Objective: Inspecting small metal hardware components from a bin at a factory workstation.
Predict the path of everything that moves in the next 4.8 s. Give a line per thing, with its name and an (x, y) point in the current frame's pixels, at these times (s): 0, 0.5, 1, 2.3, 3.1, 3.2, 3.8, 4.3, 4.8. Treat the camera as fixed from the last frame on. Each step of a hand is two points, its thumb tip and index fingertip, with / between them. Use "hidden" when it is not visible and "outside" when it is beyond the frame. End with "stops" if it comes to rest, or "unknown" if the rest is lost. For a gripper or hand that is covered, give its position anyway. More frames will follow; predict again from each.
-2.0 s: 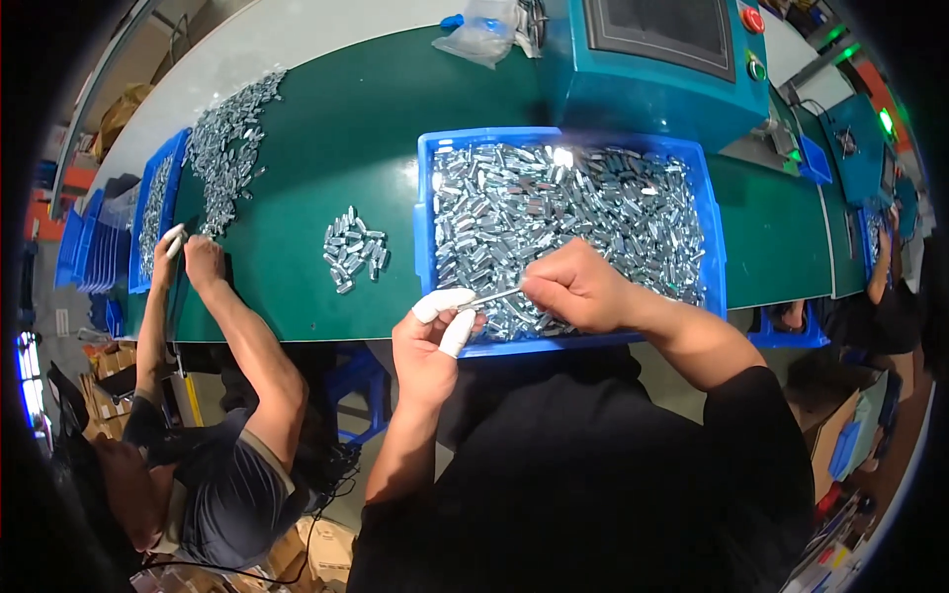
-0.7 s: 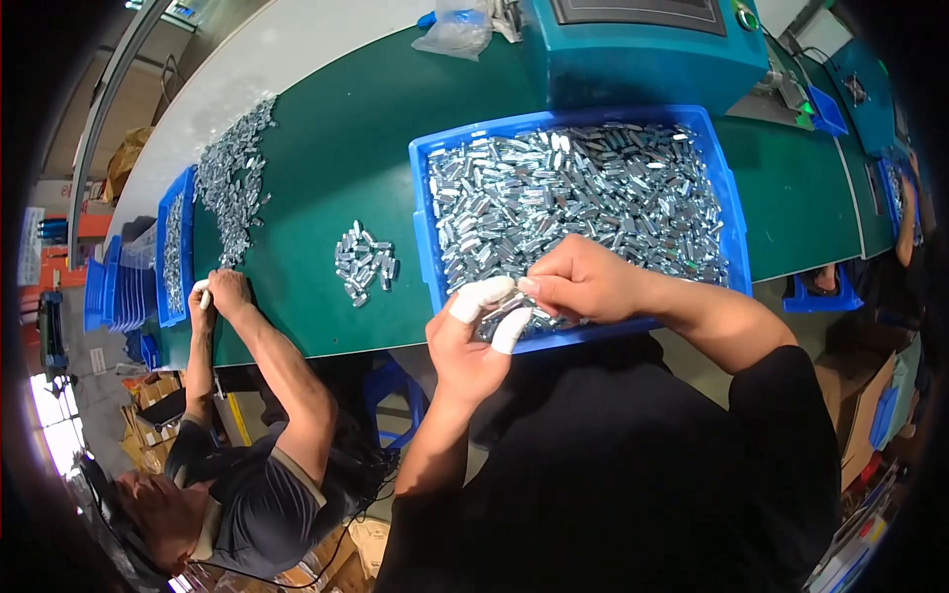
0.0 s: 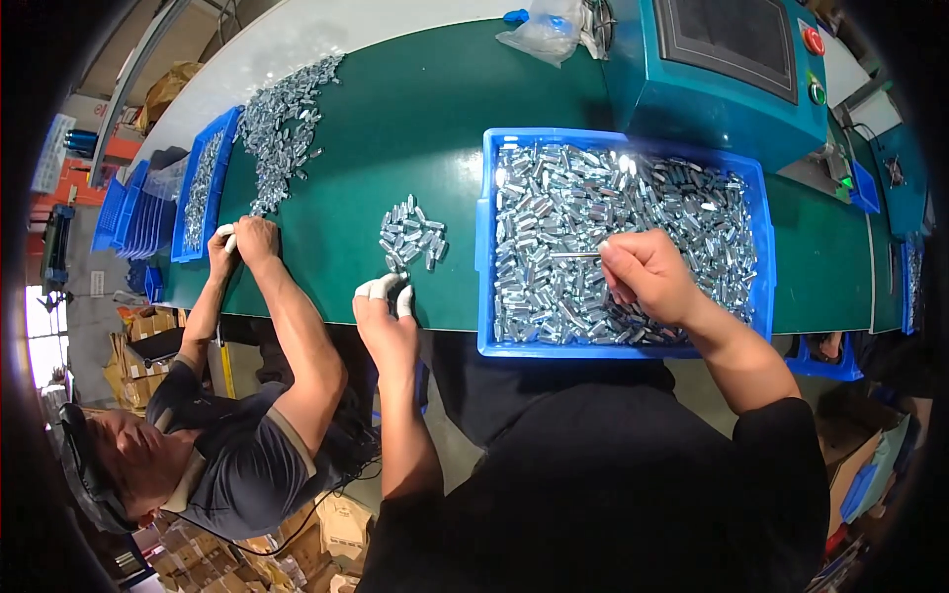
thin metal rod tool: (578, 256) (568, 265) (556, 308) (568, 259) (548, 285) (545, 280) (551, 281) hidden hidden
small silver metal sleeve: (402, 277) (429, 292) (531, 313) hidden hidden hidden hidden hidden hidden
small silver metal sleeve: hidden hidden hidden (420, 261) (517, 291) (515, 284) (526, 282) hidden hidden
left hand: (404, 286)/(394, 276) (427, 300)/(419, 287) (532, 317)/(530, 301) (420, 268)/(417, 252) (516, 292)/(511, 279) (514, 289)/(509, 276) (524, 285)/(518, 276) (543, 291)/(536, 285) (525, 278)/(526, 274)
right hand: (604, 248)/(617, 285) (594, 258)/(610, 294) (577, 306)/(603, 314) (594, 248)/(612, 287) (577, 275)/(593, 302) (572, 277)/(589, 302) (571, 280)/(591, 288) (562, 295)/(573, 302) (553, 290)/(563, 300)

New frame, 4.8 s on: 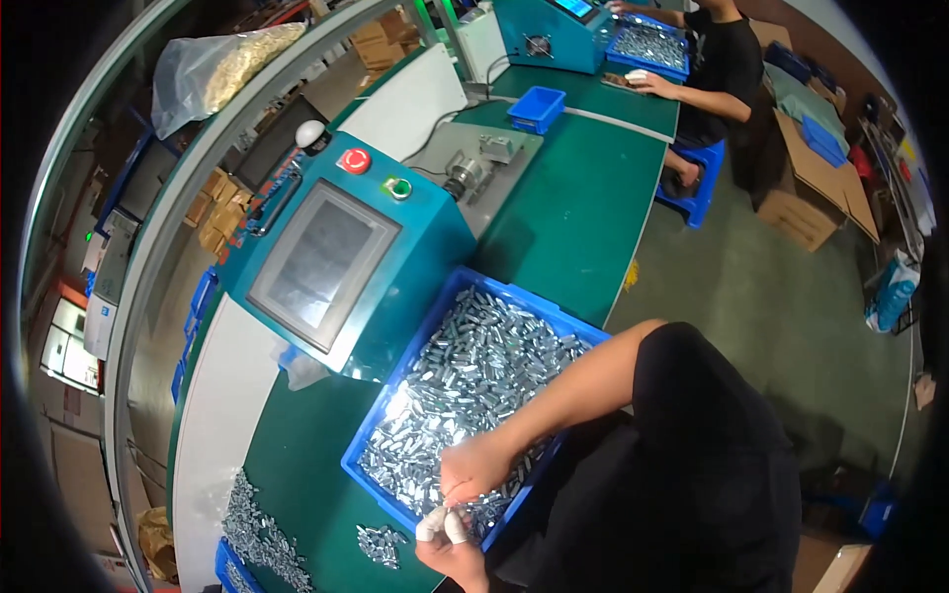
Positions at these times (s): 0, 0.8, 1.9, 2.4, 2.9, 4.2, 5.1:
thin metal rod tool: hidden (410, 483) (409, 494) (407, 451) (416, 460) (440, 523) hidden
left hand: (444, 510)/(442, 508) (484, 480)/(432, 461) (524, 405)/(507, 369) (455, 482)/(426, 465) (406, 527)/(394, 529) (431, 546)/(421, 543) (434, 520)/(425, 518)
right hand: (454, 506)/(473, 497) (425, 466)/(446, 465) (426, 475)/(448, 475) (415, 436)/(440, 446) (421, 446)/(450, 450) (444, 510)/(461, 502) (428, 507)/(460, 505)

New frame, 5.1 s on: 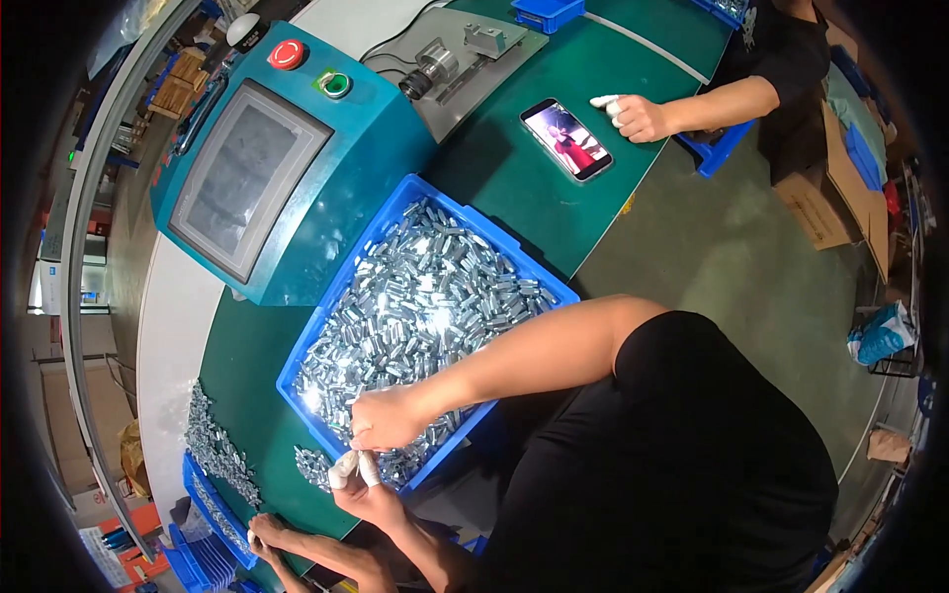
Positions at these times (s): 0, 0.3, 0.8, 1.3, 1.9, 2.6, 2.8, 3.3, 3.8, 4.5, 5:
thin metal rod tool: hidden hidden (324, 419) (332, 430) (330, 437) (334, 441) (338, 446) (348, 446) (331, 432) (325, 422) (342, 413)
left hand: (362, 456)/(353, 452) (358, 451)/(348, 446) (310, 469)/(291, 466) (329, 478)/(316, 474) (308, 492)/(306, 488) (316, 460)/(309, 457) (323, 459)/(314, 458) (349, 450)/(341, 451) (312, 448)/(318, 451) (332, 477)/(318, 474) (324, 471)/(316, 471)
right hand: (355, 445)/(387, 445) (355, 438)/(388, 443) (335, 399)/(363, 406) (340, 416)/(372, 418) (338, 421)/(371, 422) (343, 429)/(372, 431) (344, 432)/(372, 431) (345, 438)/(373, 445) (334, 420)/(360, 422) (332, 404)/(361, 409) (345, 397)/(380, 408)

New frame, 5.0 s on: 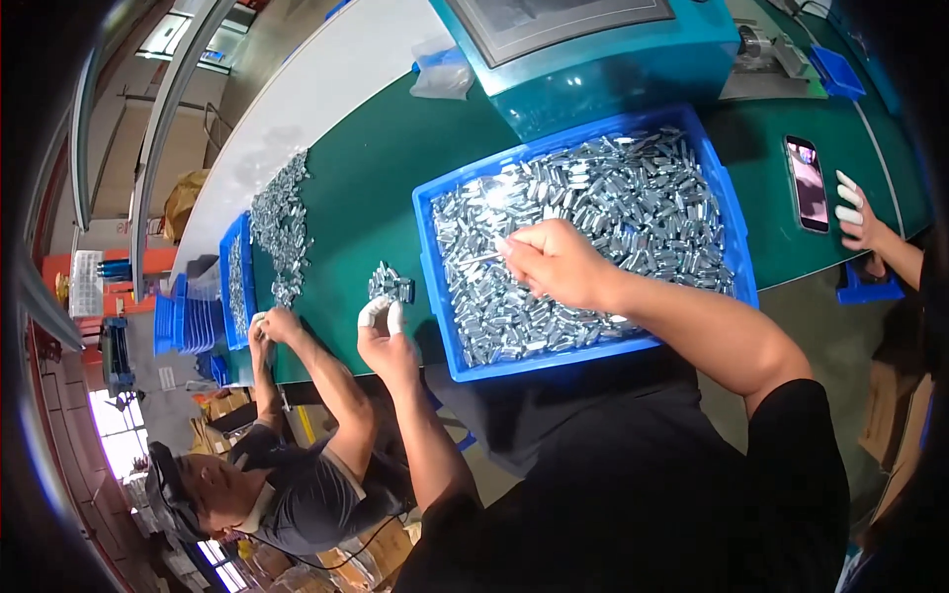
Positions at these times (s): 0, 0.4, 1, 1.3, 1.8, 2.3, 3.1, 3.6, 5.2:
thin metal rod tool: (482, 258) (472, 275) (471, 276) (470, 285) (476, 275) (488, 232) (478, 275) (481, 302) (499, 203)
small silver metal sleeve: (393, 298) (435, 285) (442, 284) (460, 288) hidden hidden hidden hidden hidden
small silver metal sleeve: hidden hidden hidden hidden hidden hidden (401, 318) (465, 308) hidden
left hand: (394, 302)/(385, 297) (430, 296)/(416, 275) (441, 288)/(433, 276) (463, 288)/(461, 292) (464, 281)/(457, 276) (400, 306)/(395, 298) (397, 323)/(393, 309) (456, 313)/(449, 295) (501, 234)/(484, 192)
right hand: (499, 245)/(525, 279) (493, 257)/(518, 289) (483, 265)/(501, 286) (481, 278)/(493, 298) (493, 264)/(509, 283) (509, 219)/(527, 259) (500, 261)/(528, 292) (495, 293)/(525, 303) (522, 194)/(528, 236)

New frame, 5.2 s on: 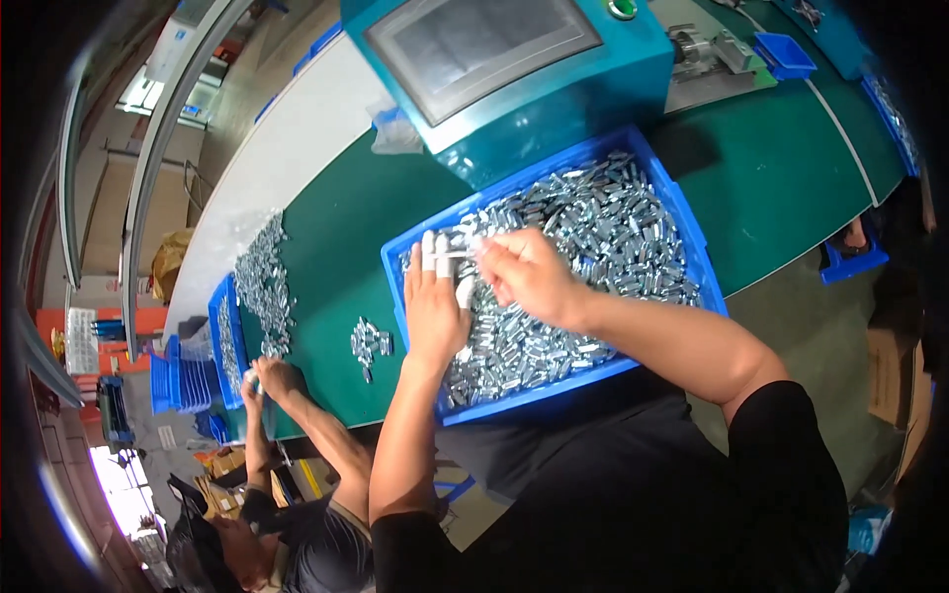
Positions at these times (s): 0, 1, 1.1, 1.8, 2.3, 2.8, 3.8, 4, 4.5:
thin metal rod tool: (457, 254) hidden hidden hidden hidden (498, 312) hidden hidden hidden
small silver metal sleeve: hidden hidden hidden hidden (429, 342) (468, 338) (434, 360) hidden hidden
left hand: (468, 280)/(447, 241) (571, 327)/(570, 273) (526, 334)/(509, 298) (378, 358)/(365, 353) (431, 358)/(426, 347) (461, 340)/(457, 331) (433, 364)/(430, 354) (436, 359)/(433, 352) (418, 348)/(417, 342)
right hand: (477, 242)/(488, 280) (513, 219)/(532, 262) (503, 222)/(522, 269) (481, 259)/(515, 288) (492, 290)/(525, 312) (504, 296)/(538, 314) (465, 359)/(483, 358) (451, 354)/(465, 356) (437, 342)/(449, 357)

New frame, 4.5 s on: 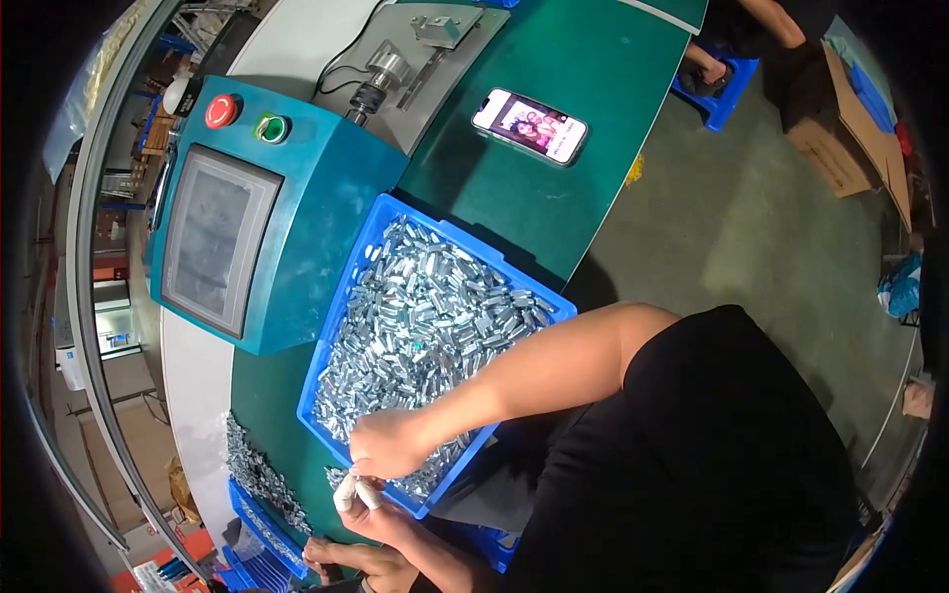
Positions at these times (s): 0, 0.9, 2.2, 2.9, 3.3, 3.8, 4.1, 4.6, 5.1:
thin metal rod tool: hidden (339, 461) (339, 460) (362, 452) (367, 461) (375, 459) (379, 457) (387, 454) (361, 433)
small silver metal sleeve: hidden hidden hidden (353, 507) (364, 476) hidden hidden hidden hidden
left hand: (359, 479)/(356, 475) (347, 482)/(328, 483) (358, 498)/(348, 496) (357, 508)/(343, 502) (377, 483)/(359, 477) (364, 466)/(364, 457) (367, 456)/(367, 453) (397, 454)/(387, 455) (381, 473)/(375, 472)
right hand: (362, 472)/(382, 473) (345, 448)/(374, 448) (346, 443)/(378, 442) (365, 438)/(396, 439) (370, 445)/(400, 442) (368, 449)/(387, 443) (368, 447)/(388, 444) (382, 447)/(411, 443) (357, 422)/(392, 423)

